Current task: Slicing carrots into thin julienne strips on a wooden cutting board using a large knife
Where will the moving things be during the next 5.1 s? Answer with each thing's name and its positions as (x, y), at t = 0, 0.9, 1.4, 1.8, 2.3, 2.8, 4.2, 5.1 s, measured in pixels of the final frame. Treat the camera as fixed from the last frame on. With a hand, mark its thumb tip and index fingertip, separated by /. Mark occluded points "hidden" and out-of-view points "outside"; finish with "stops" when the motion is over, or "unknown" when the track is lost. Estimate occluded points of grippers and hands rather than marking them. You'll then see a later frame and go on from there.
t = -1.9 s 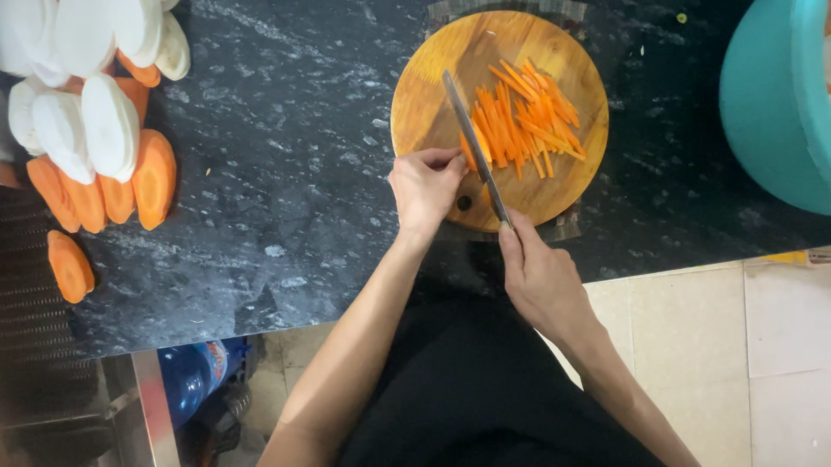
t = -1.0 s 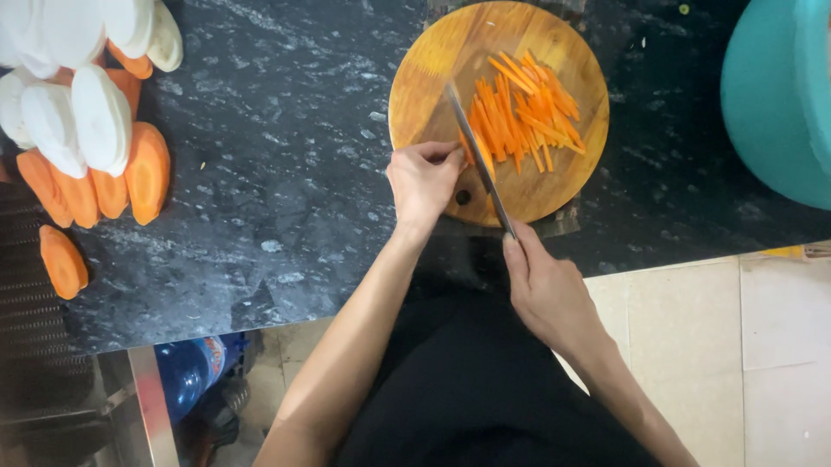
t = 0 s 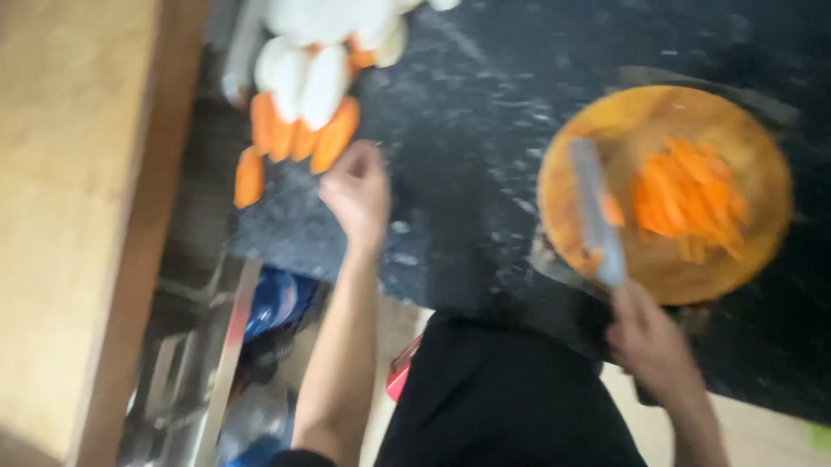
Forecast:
large kitchen knife: (605, 240) (679, 226) (725, 223) (755, 219) (674, 246) (667, 246) (659, 244) (672, 235)
small stack of carrot slices: (248, 178) (228, 158) (636, 202) (615, 210) (632, 209) (641, 220) (640, 193) (641, 197)
pile of julienned carrot strips: (686, 197) (731, 200) (728, 197) (718, 184) (708, 197) stops
left hand: (369, 152)/(380, 157) (248, 170)/(232, 155) (616, 222)/(631, 194) (675, 256)/(733, 205) (620, 225)/(619, 204) (634, 223)/(627, 199) (640, 211)/(646, 189) (626, 228)/(637, 188)
right hand: (621, 297)/(608, 293) (679, 282)/(658, 273) (729, 266)/(698, 256) (755, 258)/(717, 247) (659, 296)/(657, 288) (655, 302)/(656, 288) (642, 296)/(645, 281) (664, 297)/(660, 278)

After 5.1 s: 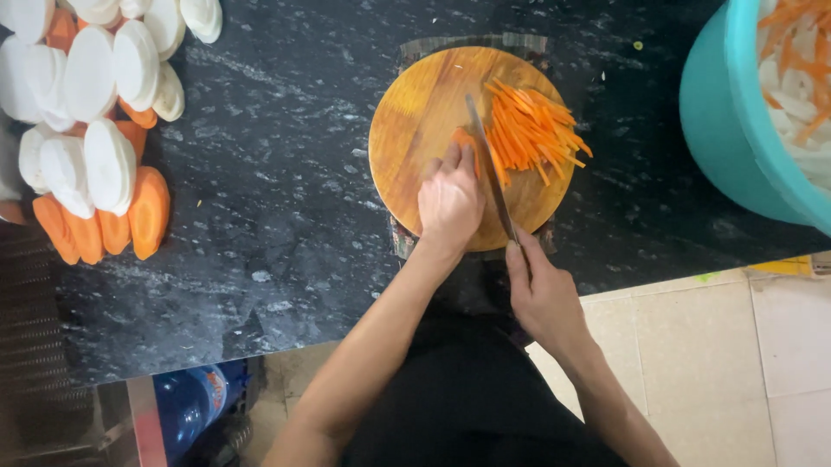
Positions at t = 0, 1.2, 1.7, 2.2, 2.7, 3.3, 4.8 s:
large kitchen knife: (496, 184) (485, 173) (483, 167) (485, 162) (486, 171) (474, 163) (481, 174)
small stack of carrot slices: (471, 154) (465, 148) (465, 145) (464, 146) (464, 149) (455, 145) (457, 155)
left hand: (474, 186)/(468, 147) (471, 185)/(464, 141) (466, 184)/(462, 143) (466, 178)/(462, 145) (463, 179)/(462, 148) (466, 174)/(465, 148) (459, 171)/(458, 171)
right hand: (508, 244)/(507, 224) (499, 226)/(494, 211) (499, 224)/(497, 208) (499, 221)/(496, 203) (503, 234)/(499, 219) (489, 217)/(484, 204) (497, 227)/(491, 211)

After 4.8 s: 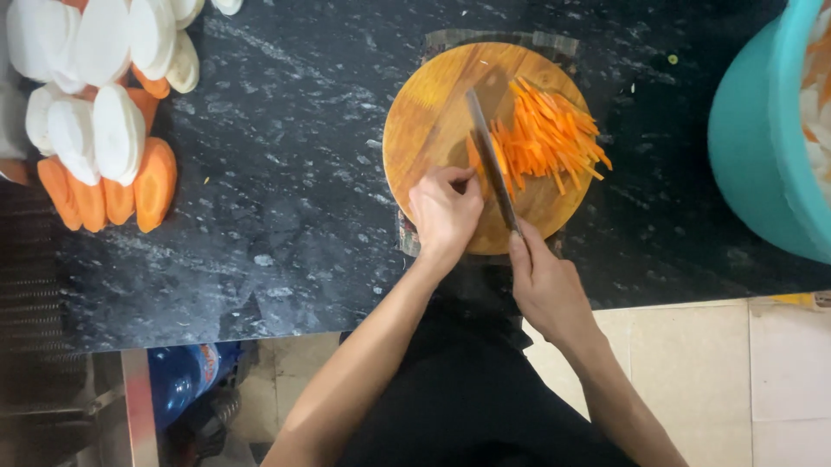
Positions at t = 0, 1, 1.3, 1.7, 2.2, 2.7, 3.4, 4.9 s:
large kitchen knife: (499, 180) (500, 188) (490, 186) (492, 191) (487, 186) (489, 187) (499, 190) (471, 201)
small stack of carrot slices: (475, 157) (475, 163) (474, 165) (474, 165) (471, 165) (474, 169) (469, 180) (459, 182)
left hand: (475, 173)/(474, 172) (473, 179)/(473, 174) (475, 178)/(473, 174) (474, 178)/(474, 175) (474, 180)/(472, 174) (475, 181)/(472, 177) (463, 180)/(460, 173) (450, 179)/(450, 173)
right hand: (510, 238)/(504, 219) (511, 243)/(507, 225) (505, 249)/(501, 227) (505, 257)/(500, 234) (499, 243)/(495, 224) (505, 254)/(498, 229) (507, 252)/(502, 229) (481, 256)/(479, 236)

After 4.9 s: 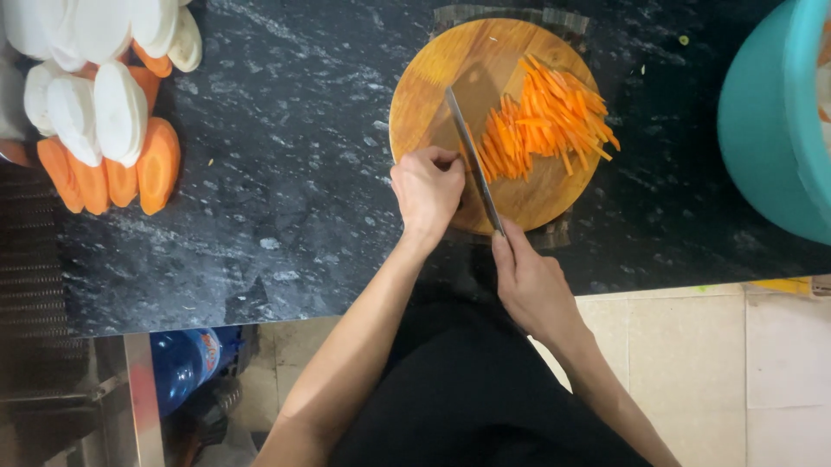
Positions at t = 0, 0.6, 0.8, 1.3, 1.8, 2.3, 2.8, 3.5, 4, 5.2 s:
large kitchen knife: (482, 180) (477, 174) (477, 177) (486, 175) (474, 188) (473, 189) (472, 185) (524, 174) (540, 164) (497, 170)
large stack of carrot slices: (158, 165) (158, 165) (158, 165) (158, 165) (153, 164) (164, 158) (177, 152) (319, 142) (313, 144) (464, 140)
left hand: (459, 161)/(459, 155) (458, 159)/(458, 155) (458, 158)/(457, 154) (435, 150)/(436, 147) (146, 190)/(148, 203) (184, 181)/(164, 197) (204, 170)/(166, 170) (334, 175)/(293, 142) (325, 155)/(280, 128) (468, 148)/(464, 119)
right hand: (493, 235)/(490, 217) (492, 230)/(487, 209) (491, 232)/(488, 212) (504, 236)/(502, 215) (493, 241)/(492, 229) (491, 239)/(491, 225) (495, 240)/(493, 224) (532, 221)/(533, 212) (546, 215)/(542, 208) (503, 224)/(504, 209)

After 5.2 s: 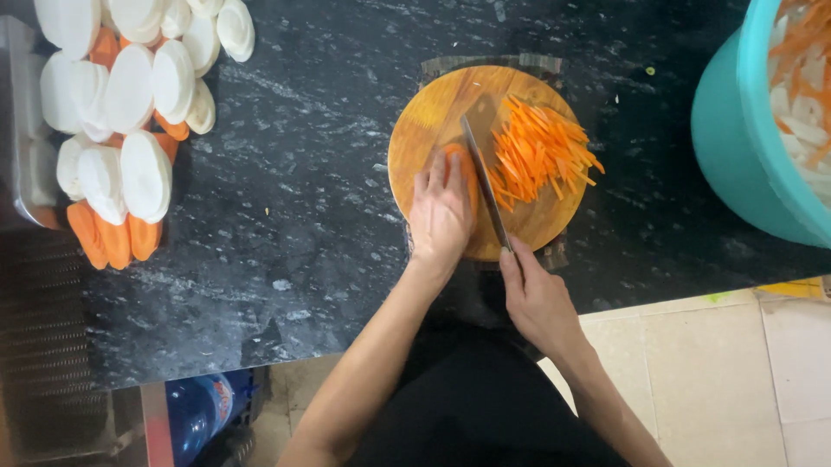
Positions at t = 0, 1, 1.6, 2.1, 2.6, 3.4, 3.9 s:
large kitchen knife: (491, 201) (489, 203) (481, 183) (481, 178) (476, 174) (476, 177) (482, 201)
left hand: (463, 182)/(456, 156) (453, 184)/(461, 153) (452, 185)/(458, 153) (451, 185)/(456, 152) (451, 188)/(455, 151) (454, 187)/(453, 152) (454, 199)/(452, 155)
right hand: (501, 250)/(502, 236) (499, 259)/(497, 241) (488, 232)/(489, 218) (493, 232)/(493, 219) (487, 223)/(486, 211) (492, 227)/(488, 214) (497, 253)/(494, 238)

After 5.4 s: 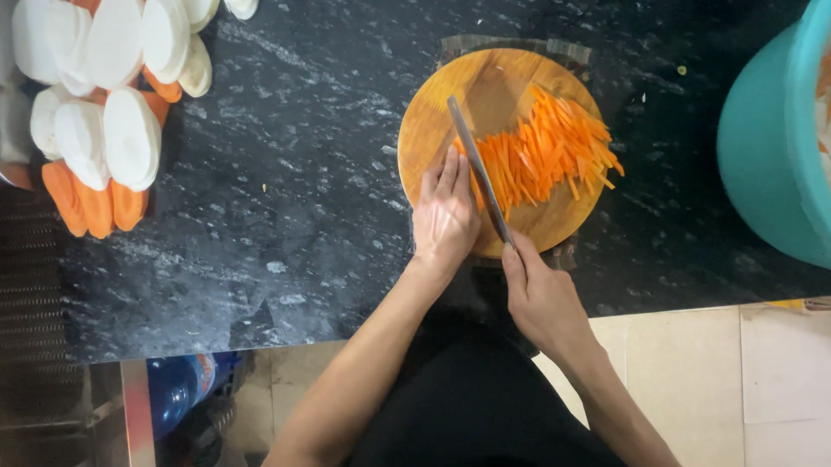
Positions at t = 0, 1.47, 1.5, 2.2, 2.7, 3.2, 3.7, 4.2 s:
large kitchen knife: (487, 189) (477, 187) (477, 188) (490, 194) (480, 192) (478, 200) (473, 191) (467, 181)
large stack of carrot slices: (466, 174) (459, 172) (459, 173) (462, 188) (463, 192) stops
left hand: (463, 187)/(461, 155) (462, 184)/(456, 153) (461, 182)/(455, 153) (454, 183)/(455, 179) stops
right hand: (502, 249)/(494, 228) (491, 243)/(487, 226) (492, 243)/(487, 226) (504, 253)/(498, 232) (496, 245)/(491, 227) (498, 258)/(489, 239) (489, 247)/(482, 233) (482, 236)/(477, 219)

